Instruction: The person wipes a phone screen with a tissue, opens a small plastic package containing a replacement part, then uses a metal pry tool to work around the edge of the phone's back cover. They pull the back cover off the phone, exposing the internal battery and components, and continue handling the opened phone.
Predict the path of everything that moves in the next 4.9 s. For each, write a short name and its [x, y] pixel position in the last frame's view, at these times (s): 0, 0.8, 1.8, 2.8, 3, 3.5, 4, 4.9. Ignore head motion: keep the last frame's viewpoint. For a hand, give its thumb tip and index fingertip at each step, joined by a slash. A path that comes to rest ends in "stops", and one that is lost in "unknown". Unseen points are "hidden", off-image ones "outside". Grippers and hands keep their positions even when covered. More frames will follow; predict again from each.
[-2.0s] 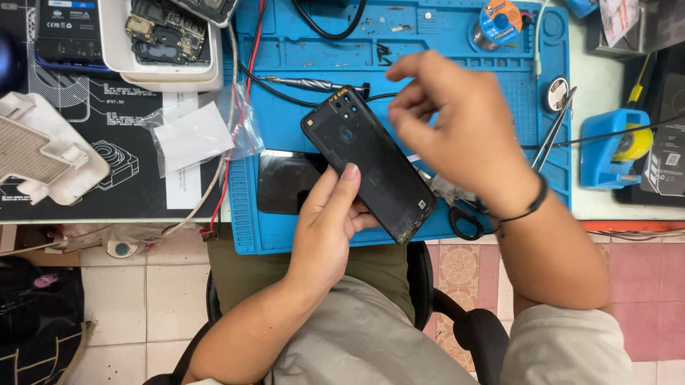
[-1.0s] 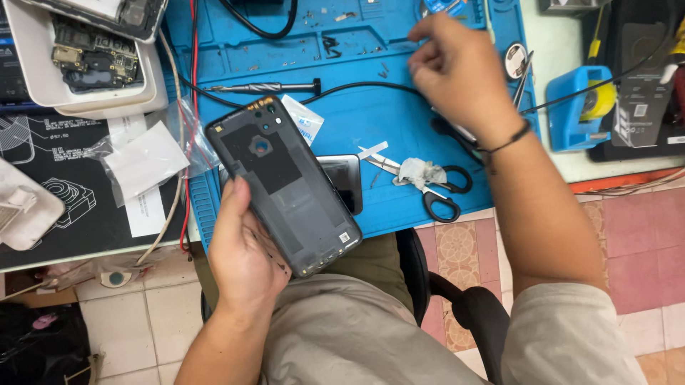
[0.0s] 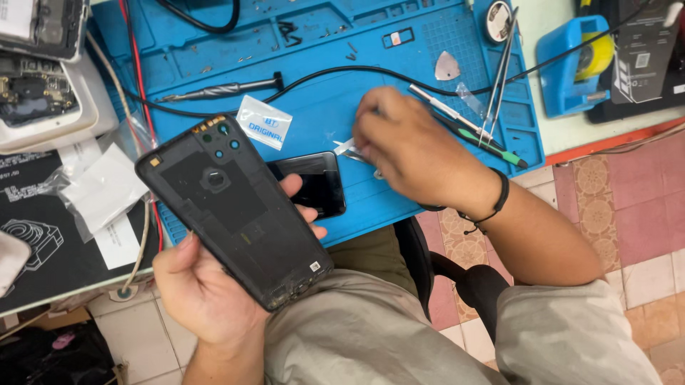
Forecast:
black phone back cover: [236, 212] [315, 245] [347, 272] [346, 276] [343, 277] [344, 274] stops
silver metal tweezers: [499, 80] [519, 69] [449, 288] [449, 279] [443, 270] [460, 283] [459, 293] [464, 268]
left hand: [183, 235]/[248, 166] [313, 291]/[290, 188] [368, 345]/[317, 213] [353, 327]/[333, 225] [334, 322]/[335, 227] [353, 335]/[337, 221] [352, 323]/[325, 217] [348, 335]/[328, 219]
right hand: [364, 154]/[363, 143] [529, 91]/[533, 73] [413, 265]/[432, 242] [409, 260]/[423, 249] [409, 259]/[421, 242] [427, 268]/[438, 245] [416, 273]/[429, 275] [436, 259]/[439, 246]

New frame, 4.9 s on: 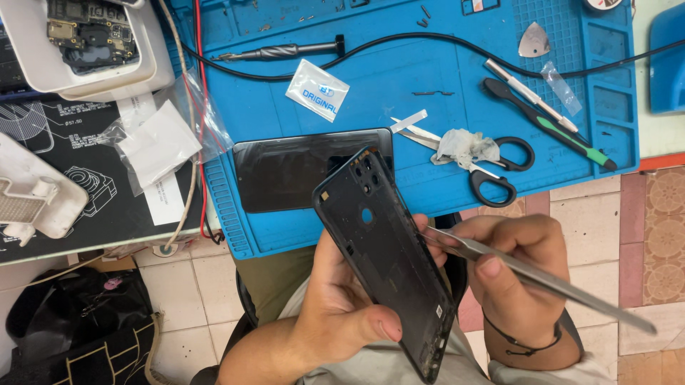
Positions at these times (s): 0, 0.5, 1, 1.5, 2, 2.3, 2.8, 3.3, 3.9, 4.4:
black phone back cover: [384, 261] [387, 264] [390, 260] [390, 262] [391, 263] [391, 262] [390, 261] [400, 261] stops
silver metal tweezers: [538, 278] [542, 272] [529, 314] [528, 316] [533, 313] [530, 314] [544, 305] [518, 289] stops
left hand: [387, 330]/[373, 202] [393, 340]/[379, 207] [401, 338]/[376, 203] [404, 340]/[381, 205] [406, 343]/[383, 207] [406, 338]/[384, 206] [395, 331]/[381, 205] [411, 329]/[382, 199] [413, 328]/[387, 202] [415, 326]/[388, 201]
right hand: [491, 261]/[496, 247] [487, 258]/[493, 246] [472, 280]/[483, 291] [467, 278]/[479, 293] [475, 278]/[478, 295] [464, 277]/[474, 292] [475, 263]/[484, 253] [453, 240]/[468, 236] [448, 236]/[469, 234] [449, 238]/[471, 229]

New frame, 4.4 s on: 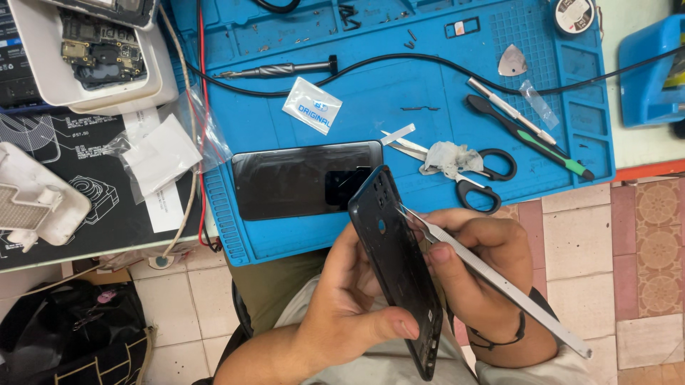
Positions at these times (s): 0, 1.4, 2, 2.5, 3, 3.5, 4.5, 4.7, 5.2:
black phone back cover: [396, 267] [350, 237] [363, 242] [365, 235] [357, 237] [372, 244] [327, 235] [334, 239] [351, 243]
silver metal tweezers: [496, 280] [580, 93] [574, 98] stops
black and green toothbrush: [529, 138] [529, 138] [524, 122] [500, 121] [430, 216] [447, 251] [543, 114] [541, 87] [540, 103]
left hand: [407, 329]/[381, 210] [334, 264]/[340, 189] [372, 282]/[345, 187] [374, 264]/[359, 189] [336, 237]/[373, 227] [350, 251]/[384, 232] [295, 244]/[329, 190] [311, 249]/[331, 188] [350, 280]/[332, 193]
right hand: [440, 245]/[460, 237] [575, 125]/[608, 119] [527, 138]/[533, 116] [520, 138]/[515, 123] [455, 234]/[408, 214] [467, 254]/[419, 242] [548, 137]/[537, 122] [535, 98]/[533, 78] [438, 104]/[431, 82]

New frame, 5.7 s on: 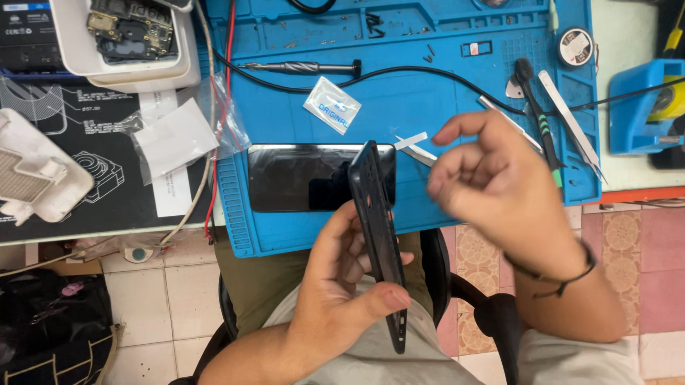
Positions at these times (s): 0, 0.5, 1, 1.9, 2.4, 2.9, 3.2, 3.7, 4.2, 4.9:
black phone back cover: [379, 242] [390, 242] [387, 248] [392, 254] [390, 252] [386, 256] [374, 265] [388, 268] [397, 269] [397, 274]
thin black side-button strip: [416, 148] [407, 182] [397, 219] [404, 222] [405, 219] [404, 223] hidden hidden hidden hidden
left hand: [401, 299]/[361, 200] [418, 305]/[374, 206] [409, 320]/[374, 212] [409, 327]/[383, 212] [408, 328]/[380, 212] [401, 324]/[377, 213] [388, 312]/[365, 220] [406, 333]/[378, 230] [413, 339]/[386, 236] [408, 349]/[385, 244]
right hand: [439, 184]/[447, 138] [398, 210]/[424, 165] [406, 233]/[415, 178] [409, 245]/[410, 198] [409, 242]/[415, 197] [412, 247]/[413, 203] [403, 249]/[401, 217] [404, 237]/[407, 204] [407, 232]/[413, 201] [409, 228]/[413, 214]

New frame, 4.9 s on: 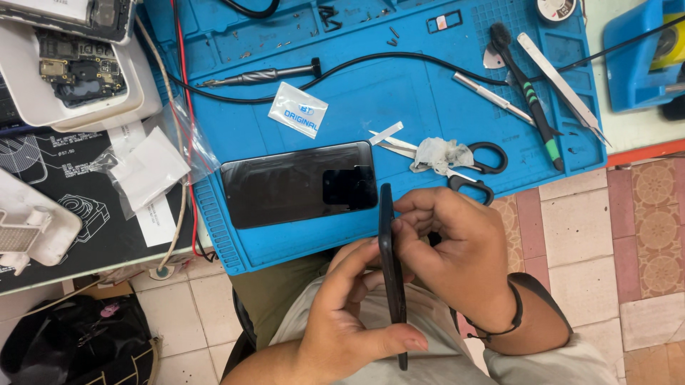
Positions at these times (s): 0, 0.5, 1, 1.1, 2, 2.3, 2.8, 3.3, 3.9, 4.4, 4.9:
black phone back cover: [393, 272] [393, 274] [393, 275] [393, 275] [392, 281] [390, 281] [368, 270] [376, 271] [357, 274] [361, 274] [373, 267]
left hand: [412, 347]/[378, 241] [416, 359]/[380, 247] [415, 361]/[381, 251] [417, 362]/[383, 251] [415, 367]/[382, 261] [414, 367]/[382, 263] [392, 368]/[364, 241] [402, 378]/[369, 252] [353, 361]/[343, 227] [370, 369]/[340, 232] [397, 372]/[356, 242]
right hand: [401, 222]/[402, 207] [400, 220]/[401, 212] [401, 220]/[403, 215] [402, 221]/[404, 215] [401, 227]/[404, 222] [400, 229]/[403, 222] [403, 241]/[398, 210] [392, 239]/[397, 218] [399, 245]/[392, 222] [394, 250]/[392, 227] [390, 246]/[391, 227]

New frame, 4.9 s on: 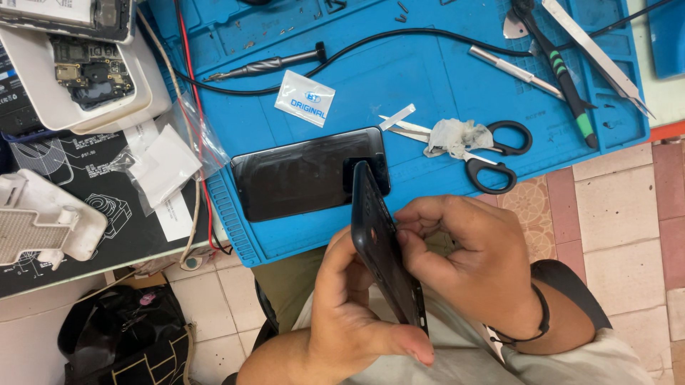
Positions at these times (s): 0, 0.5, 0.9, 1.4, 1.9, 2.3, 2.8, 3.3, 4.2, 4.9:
black phone back cover: [390, 257] [386, 261] [390, 260] [390, 264] [374, 269] [385, 268] [357, 275] [354, 277] [396, 271] [365, 283]
left hand: [416, 363]/[371, 231] [413, 370]/[372, 239] [423, 372]/[372, 247] [417, 372]/[384, 247] [380, 367]/[365, 232] [407, 369]/[381, 247] [358, 348]/[350, 244] [356, 348]/[348, 240] [427, 379]/[386, 258] [353, 374]/[354, 248]
right hand: [406, 235]/[407, 215] [407, 238]/[410, 221] [405, 242]/[410, 227] [410, 242]/[414, 225] [409, 245]/[415, 222] [408, 242]/[415, 221] [407, 252]/[416, 230] [405, 253]/[413, 230] [410, 232]/[418, 224] [413, 254]/[419, 235]

